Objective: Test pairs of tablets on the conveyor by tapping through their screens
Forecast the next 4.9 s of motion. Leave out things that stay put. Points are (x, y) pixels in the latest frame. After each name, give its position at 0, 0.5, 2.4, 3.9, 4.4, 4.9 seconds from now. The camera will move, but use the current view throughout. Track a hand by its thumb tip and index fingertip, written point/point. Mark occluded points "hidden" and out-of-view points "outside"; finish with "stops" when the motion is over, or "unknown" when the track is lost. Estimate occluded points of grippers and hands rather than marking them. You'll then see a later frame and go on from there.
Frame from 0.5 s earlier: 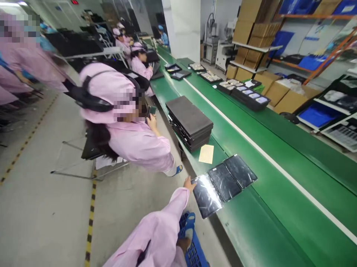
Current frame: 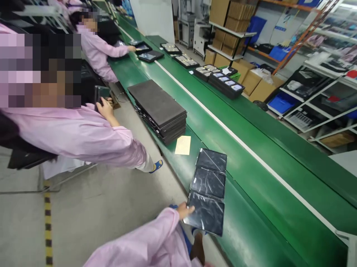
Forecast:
thin tray of three tablets: (209, 185) (224, 203) hidden (231, 219) (231, 219) (240, 226)
left hand: (196, 207)/(193, 207) (229, 232)/(225, 238) unknown

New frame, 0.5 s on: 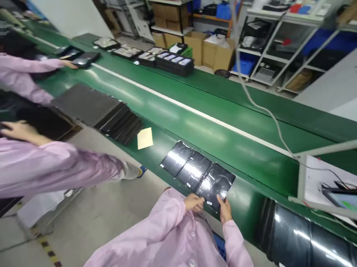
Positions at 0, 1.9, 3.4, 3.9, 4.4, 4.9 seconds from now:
thin tray of three tablets: (195, 171) hidden (209, 182) (209, 183) (216, 184) (219, 186)
handheld barcode scanner: hidden outside (235, 236) (236, 236) (216, 222) (218, 219)
right hand: (218, 194)/(219, 193) outside (230, 243)/(232, 240) (232, 243)/(233, 240) (212, 229)/(213, 227) (212, 223)/(213, 225)

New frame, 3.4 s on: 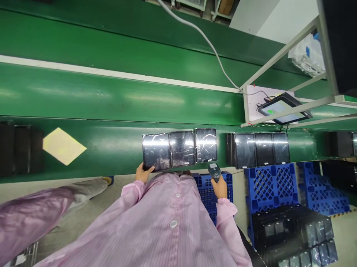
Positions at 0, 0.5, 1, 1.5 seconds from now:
thin tray of three tablets: (182, 148) (182, 149) (189, 146) (191, 146)
handheld barcode scanner: (215, 172) (215, 172) (199, 174) (200, 171)
right hand: (213, 178)/(214, 175) (214, 178)/(215, 175) (197, 180)/(198, 178) (196, 177)/(197, 177)

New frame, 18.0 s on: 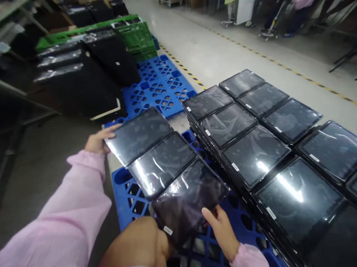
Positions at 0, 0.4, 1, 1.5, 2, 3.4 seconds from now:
thin tray of three tablets: (163, 165) (188, 161) (189, 162) (191, 164) (190, 161) (247, 238)
left hand: (119, 131)/(122, 125) (164, 142)/(168, 137) (175, 138)/(175, 137) (179, 136)/(178, 132) (200, 153)/(200, 154) outside
right hand: (205, 208)/(202, 203) (210, 192)/(209, 193) (207, 191)/(207, 194) unknown

